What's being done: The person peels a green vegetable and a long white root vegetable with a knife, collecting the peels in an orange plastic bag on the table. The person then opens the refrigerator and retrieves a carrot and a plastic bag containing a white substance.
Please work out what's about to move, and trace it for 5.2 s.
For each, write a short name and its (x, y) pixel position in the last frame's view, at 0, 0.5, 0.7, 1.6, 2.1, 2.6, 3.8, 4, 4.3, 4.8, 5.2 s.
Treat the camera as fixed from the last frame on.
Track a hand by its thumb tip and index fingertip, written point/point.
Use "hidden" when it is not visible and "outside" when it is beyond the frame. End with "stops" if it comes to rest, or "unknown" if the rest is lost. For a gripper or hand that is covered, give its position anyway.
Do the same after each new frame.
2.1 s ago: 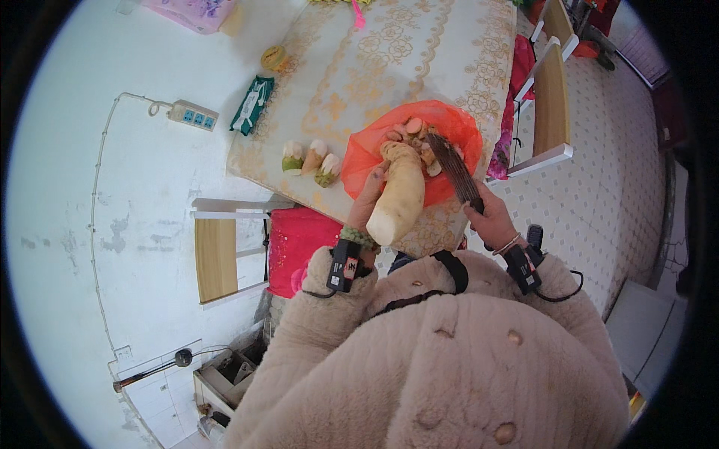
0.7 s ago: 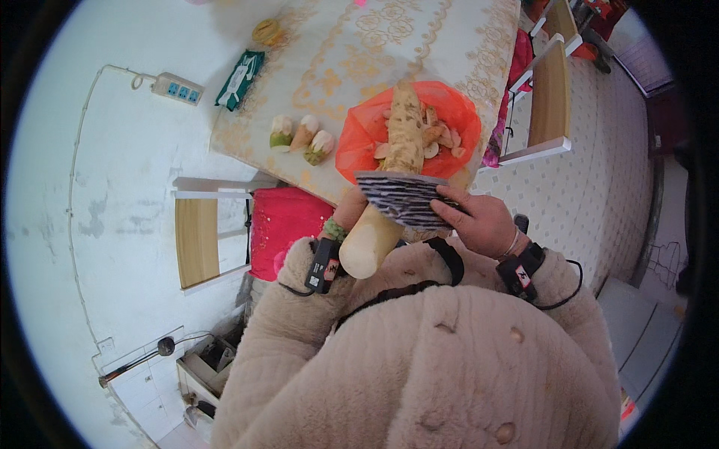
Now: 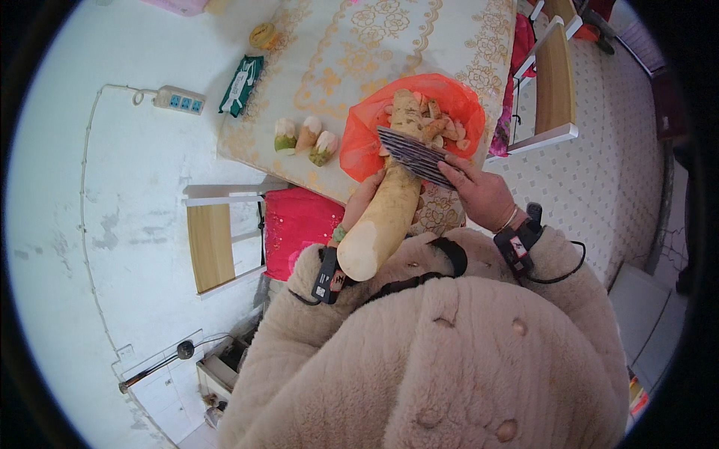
long white radish: (398, 193) (399, 160) (396, 159) (391, 169) (380, 193) (384, 197) (370, 206) (372, 206) (374, 204) (376, 213) (371, 216)
striped cleaver with black handle: (418, 158) (398, 195) (397, 190) (374, 212) (390, 169) (389, 165) (395, 168) (396, 168) (386, 161) (411, 129) (392, 171)
left hand: (377, 172)/(408, 172) (368, 174)/(395, 171) (357, 175)/(390, 171) (361, 170)/(383, 159) (362, 163)/(389, 163) (370, 167)/(386, 162) (353, 185)/(391, 190) (354, 185)/(395, 191) (355, 183)/(397, 191) (355, 197)/(400, 204) (351, 192)/(395, 198)
right hand: (453, 195)/(434, 174) (450, 203)/(428, 186) (445, 209)/(423, 196) (435, 210)/(413, 192) (431, 204)/(413, 185) (437, 189)/(419, 169) (430, 193)/(414, 171) (431, 186)/(417, 166) (431, 180)/(412, 158) (448, 166)/(430, 138) (431, 194)/(411, 174)

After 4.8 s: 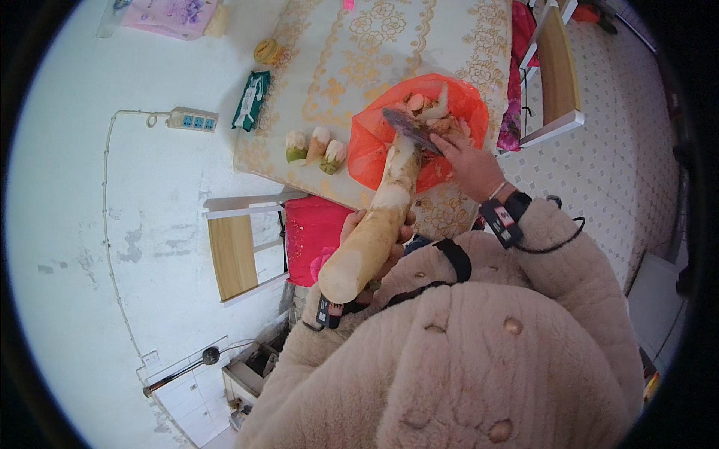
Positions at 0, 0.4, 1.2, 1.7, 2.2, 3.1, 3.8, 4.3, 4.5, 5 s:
long white radish: (382, 218) (379, 220) (380, 221) (398, 216) (411, 219) (377, 226) (381, 209) (381, 207) (372, 208) (382, 214)
striped cleaver with black handle: (413, 131) (397, 175) (401, 175) (400, 152) (423, 124) (390, 190) (403, 175) (437, 140) (443, 157) (393, 156)
left hand: (361, 203)/(406, 207) (358, 198)/(401, 201) (354, 201)/(403, 203) (391, 212)/(409, 197) (401, 264)/(410, 226) (390, 230)/(397, 198) (387, 220)/(388, 189) (379, 235)/(388, 204) (375, 224)/(379, 198) (388, 227)/(393, 201)
right hand: (454, 165)/(434, 139) (438, 195)/(416, 177) (448, 194)/(424, 173) (448, 169)/(421, 153) (461, 160)/(443, 134) (439, 210)/(415, 188) (443, 192)/(420, 174) (458, 173)/(450, 147) (451, 178)/(441, 153) (438, 185)/(422, 162)

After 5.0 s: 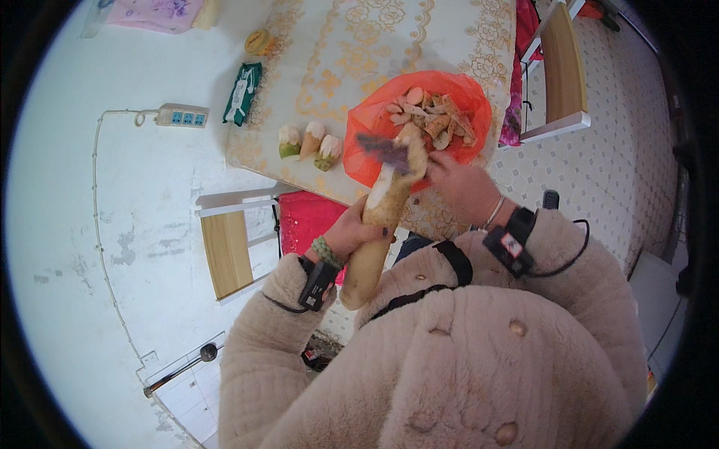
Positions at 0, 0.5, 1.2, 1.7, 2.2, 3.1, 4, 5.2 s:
long white radish: (380, 216) (375, 214) (371, 213) (366, 212) (365, 213) (383, 219) (362, 236) (352, 220)
striped cleaver with black handle: (391, 154) (424, 127) (429, 134) (417, 153) (406, 147) (417, 138) (371, 201) (365, 189)
left hand: (385, 230)/(391, 201) (379, 236)/(386, 201) (378, 227)/(383, 197) (373, 223)/(376, 197) (371, 223)/(376, 197) (388, 238)/(390, 201) (372, 214)/(380, 202) (329, 191)/(356, 180)
right hand: (439, 185)/(422, 161) (452, 167)/(446, 143) (447, 162)/(446, 139) (439, 161)/(433, 161) (430, 175)/(426, 168) (446, 175)/(437, 151) (424, 217)/(409, 197) (421, 212)/(404, 190)

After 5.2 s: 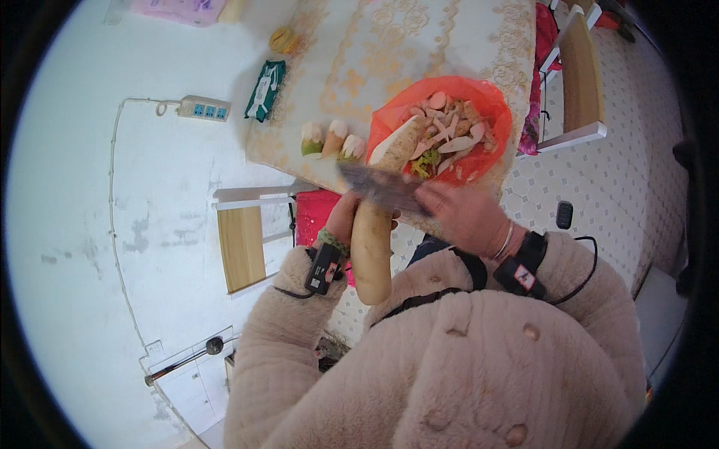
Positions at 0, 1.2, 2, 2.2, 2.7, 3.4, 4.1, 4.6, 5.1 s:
long white radish: (372, 219) (370, 221) (364, 216) (376, 184) (377, 222) (374, 221) (372, 225) (314, 158) (342, 118)
striped cleaver with black handle: (388, 189) (401, 168) (418, 152) (363, 216) (431, 144) (420, 163) (403, 167) (462, 144) (470, 147)
left hand: (351, 189)/(378, 180) (349, 198)/(386, 216) (343, 197)/(375, 200) (348, 188)/(384, 190) (361, 193)/(400, 208) (360, 194)/(398, 202) (357, 196)/(389, 214) (325, 164)/(305, 137) (344, 140)/(324, 117)
right hand: (441, 214)/(426, 191) (450, 195)/(437, 172) (457, 187)/(446, 164) (422, 222)/(402, 205) (466, 174)/(455, 150) (457, 182)/(442, 163) (454, 186)/(438, 163) (480, 177)/(479, 148) (483, 170)/(483, 161)

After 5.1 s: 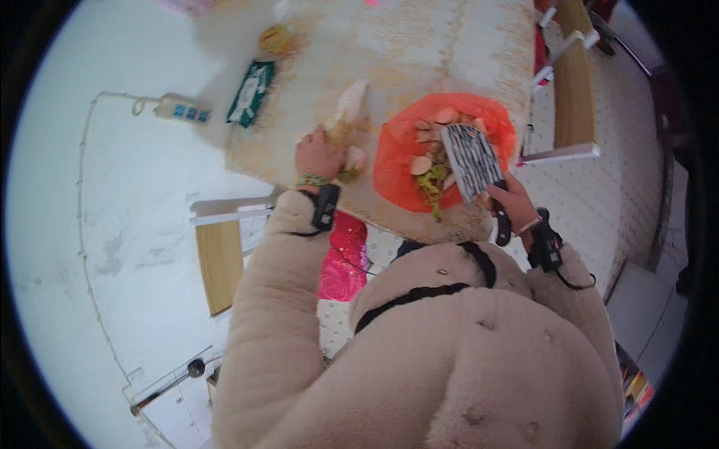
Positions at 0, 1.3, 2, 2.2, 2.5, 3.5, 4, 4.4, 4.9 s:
striped cleaver with black handle: (474, 163) (504, 173) (529, 186) (535, 187) (541, 188) (537, 199) (531, 203) (529, 200) (526, 206)
orange plastic bag: (443, 149) (442, 145) (439, 144) (439, 144) (441, 143) (465, 143) (465, 143) (465, 143) (458, 127)
left hand: (340, 151)/(319, 125) (398, 190)/(399, 181) (436, 222)/(440, 211) (448, 180)/(445, 161) (469, 190)/(466, 171) (453, 152)/(448, 140) (465, 192)/(464, 187) (456, 144)/(452, 132) (483, 120)/(480, 120)
right hand: (487, 185)/(486, 176) (514, 186)/(513, 188) (541, 209)/(538, 208) (547, 210)/(543, 208) (550, 211)/(547, 211) (542, 219)/(541, 221) (536, 221)/(534, 222) (533, 218)/(532, 220) (530, 224)/(528, 224)

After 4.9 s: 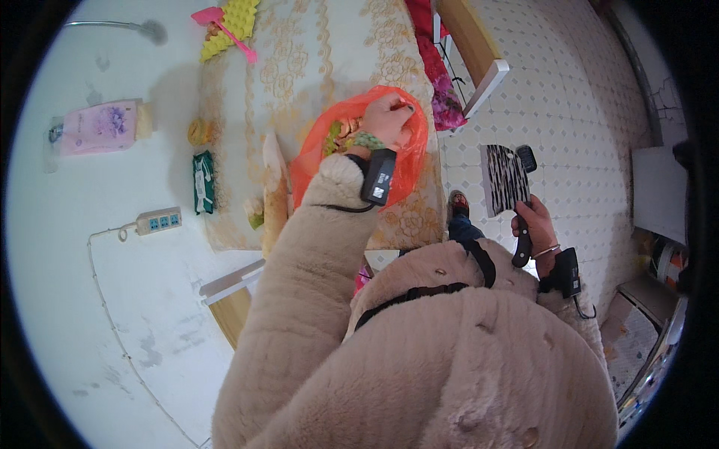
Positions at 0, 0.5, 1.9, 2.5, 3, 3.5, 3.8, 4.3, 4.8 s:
striped cleaver with black handle: (506, 182) (500, 177) (391, 168) (370, 178) (479, 170) (656, 222) (686, 253) hidden hidden
orange plastic bag: (362, 144) (352, 149) (346, 142) (347, 142) (347, 142) (347, 142) (347, 142) hidden hidden
left hand: (408, 110)/(407, 111) (419, 148)/(401, 119) (360, 191)/(355, 171) (299, 162)/(339, 139) (342, 146)/(333, 131) (448, 111)/(447, 95) (649, 157)/(648, 152) unknown
right hand: (518, 202)/(517, 202) (513, 197)/(514, 198) (420, 177)/(418, 179) (405, 187)/(396, 194) (509, 188)/(491, 209) (637, 258)/(629, 233) (677, 265)/(673, 253) unknown

